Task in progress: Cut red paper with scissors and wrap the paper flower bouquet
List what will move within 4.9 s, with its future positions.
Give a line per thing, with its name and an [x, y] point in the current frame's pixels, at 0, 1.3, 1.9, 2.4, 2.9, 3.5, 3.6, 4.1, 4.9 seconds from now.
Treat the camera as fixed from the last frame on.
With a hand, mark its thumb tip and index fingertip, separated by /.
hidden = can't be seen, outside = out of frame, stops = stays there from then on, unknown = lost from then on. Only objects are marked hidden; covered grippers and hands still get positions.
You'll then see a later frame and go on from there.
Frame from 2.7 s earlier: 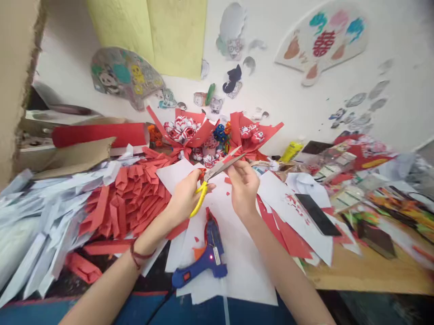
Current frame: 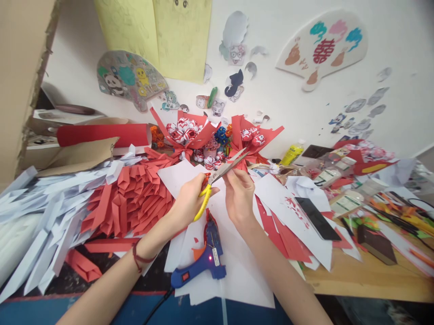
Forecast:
yellow-handled scissors: [211, 181] [184, 165] stops
small red paper piece: [229, 169] [207, 176] [203, 174] stops
left hand: [216, 189]/[205, 190] [205, 174]/[196, 176] [202, 171]/[193, 175] stops
right hand: [229, 172]/[231, 171] [213, 177]/[212, 177] [207, 222]/[208, 225] [204, 227]/[207, 227] [213, 204]/[218, 215] [218, 217]/[211, 225] [219, 217]/[210, 226] [219, 219]/[213, 225] [211, 222]/[214, 226]

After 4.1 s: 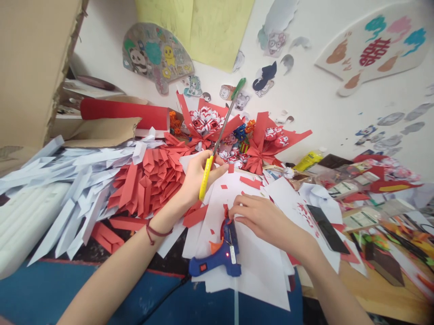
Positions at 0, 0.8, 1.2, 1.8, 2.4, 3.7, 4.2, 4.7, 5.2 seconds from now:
yellow-handled scissors: [214, 153] [214, 154] [213, 153] [212, 152] [215, 153] [225, 173] [227, 173] [230, 173] [232, 173]
small red paper piece: [231, 168] [231, 168] [231, 169] [232, 168] [246, 163] [254, 167] [256, 166] [257, 168] [260, 164]
left hand: [231, 166]/[221, 166] [232, 167]/[221, 167] [229, 166]/[221, 167] [232, 166]/[221, 166] [231, 167]/[223, 163] [233, 184]/[218, 177] [232, 183]/[219, 177] [237, 182]/[226, 180] [241, 184]/[230, 182]
right hand: [240, 215]/[233, 220] [232, 217]/[233, 221] [244, 206]/[243, 210] [239, 169]/[231, 176] [247, 169]/[246, 169] [257, 173]/[257, 171] [259, 170]/[257, 170] [261, 168]/[258, 166] [263, 168]/[259, 167]

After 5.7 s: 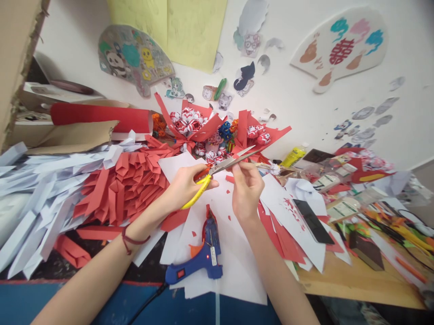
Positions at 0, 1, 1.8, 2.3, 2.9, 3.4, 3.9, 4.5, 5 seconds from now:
yellow-handled scissors: [210, 173] [192, 155] [199, 161] [193, 156] [199, 165] [208, 174] stops
small red paper piece: [233, 163] [211, 172] [214, 176] [214, 171] [226, 164] [238, 160] stops
left hand: [220, 183]/[210, 182] [211, 166]/[203, 169] [215, 175]/[205, 174] [212, 169]/[202, 169] [214, 178]/[206, 168] [216, 184]/[210, 174] [215, 184]/[204, 177] stops
right hand: [236, 166]/[235, 166] [215, 176]/[212, 178] [217, 176]/[215, 178] [220, 172]/[218, 172] [229, 168]/[230, 167] [240, 166]/[243, 164] stops

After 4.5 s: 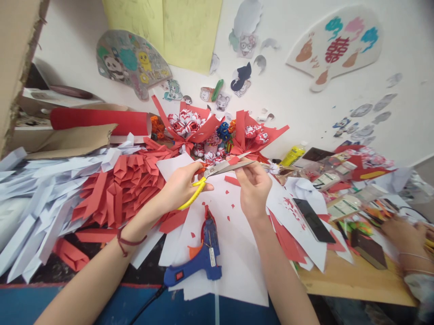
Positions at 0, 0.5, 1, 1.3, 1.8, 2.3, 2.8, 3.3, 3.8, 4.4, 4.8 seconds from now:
yellow-handled scissors: [206, 174] [207, 175] [208, 175] [210, 176] [209, 176] [209, 175] [211, 176] [202, 165] [199, 164] [193, 160] [197, 167]
small red paper piece: [234, 162] [235, 160] [236, 160] [236, 163] [238, 163] [237, 163] [237, 165] [222, 167] [213, 178] [211, 174] [224, 166]
left hand: [214, 183]/[202, 178] [216, 183]/[204, 179] [217, 184]/[202, 183] [219, 184]/[202, 183] [218, 184]/[201, 183] [219, 184]/[201, 183] [221, 186]/[202, 187] [212, 171]/[201, 178] [216, 179]/[206, 179] [212, 173]/[201, 173] [211, 180]/[202, 170]
right hand: [237, 167]/[240, 163] [238, 166]/[240, 163] [239, 166]/[239, 164] [237, 166]/[237, 164] [243, 164]/[241, 162] [241, 165]/[241, 163] [240, 166]/[241, 164] [227, 169]/[225, 169] [214, 181]/[214, 182] [212, 180]/[212, 178] [228, 168]/[228, 168]

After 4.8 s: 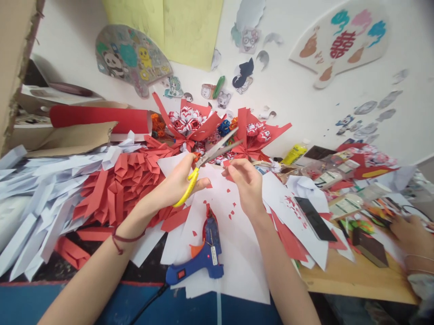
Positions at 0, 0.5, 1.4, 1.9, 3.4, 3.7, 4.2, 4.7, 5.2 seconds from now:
yellow-handled scissors: [199, 165] [204, 173] [205, 173] [208, 173] [214, 177] [201, 160] [196, 161] [193, 158] [199, 163]
small red paper piece: [227, 164] [232, 161] [230, 162] [231, 161] [233, 167] [227, 164] [214, 170] [212, 172] [213, 176]
left hand: [213, 179]/[204, 168] [214, 184]/[202, 176] [214, 183]/[199, 178] [216, 182]/[202, 180] [224, 184]/[208, 187] [209, 166]/[198, 174] [214, 172]/[204, 171] [212, 170]/[201, 169] [216, 175]/[206, 174]
right hand: [230, 167]/[230, 166] [235, 166]/[237, 166] [233, 167]/[233, 166] [235, 166]/[234, 164] [235, 166]/[236, 167] [234, 165]/[233, 163] [216, 174]/[215, 175] [219, 173]/[216, 174] [214, 178]/[215, 178]

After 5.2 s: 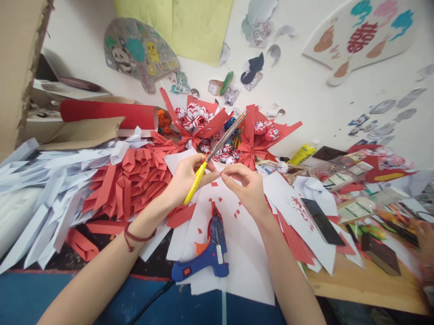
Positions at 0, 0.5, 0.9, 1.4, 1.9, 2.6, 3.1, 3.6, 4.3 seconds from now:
yellow-handled scissors: [207, 161] [199, 154] [188, 148] [189, 149] [191, 150] [194, 151] [207, 160] [205, 158] [213, 169]
small red paper square: [214, 184] [214, 184] [214, 184] [214, 184] [214, 184] [217, 187] [222, 176] [222, 176] [251, 160]
left hand: [224, 173]/[213, 172] [216, 163]/[206, 165] [206, 157]/[197, 159] [207, 158]/[198, 161] [208, 159]/[199, 161] [208, 160]/[200, 162] [221, 171]/[213, 168] [220, 170]/[210, 168] [221, 177]/[213, 171]
right hand: [222, 176]/[222, 176] [228, 172]/[227, 172] [227, 175]/[227, 176] [233, 184]/[232, 189] [216, 183]/[213, 180] [215, 187]/[218, 185] [223, 173]/[225, 169] [220, 177]/[218, 176] [246, 162]/[242, 161]

